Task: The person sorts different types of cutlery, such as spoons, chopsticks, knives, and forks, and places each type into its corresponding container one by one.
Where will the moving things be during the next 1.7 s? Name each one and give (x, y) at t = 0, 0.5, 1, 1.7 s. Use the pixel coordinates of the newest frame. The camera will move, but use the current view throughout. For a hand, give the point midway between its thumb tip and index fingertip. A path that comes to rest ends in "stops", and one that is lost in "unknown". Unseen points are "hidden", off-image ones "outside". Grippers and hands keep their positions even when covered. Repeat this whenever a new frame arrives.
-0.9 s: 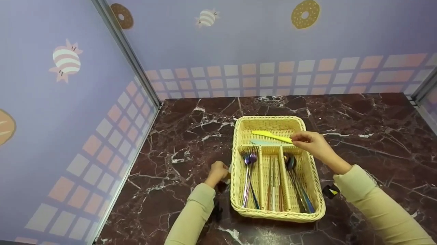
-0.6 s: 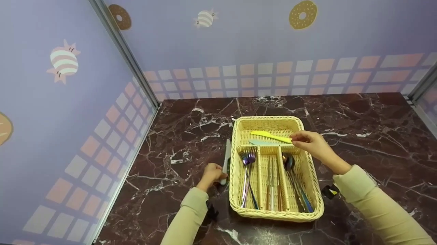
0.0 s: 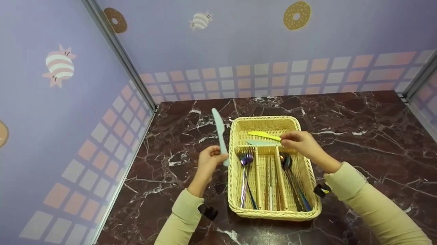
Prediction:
pale blue plastic knife: (221, 136) (263, 135) (265, 135) hidden
left hand: (224, 150) (260, 153) (260, 152) unknown
right hand: (277, 137) (261, 141) (262, 140) unknown

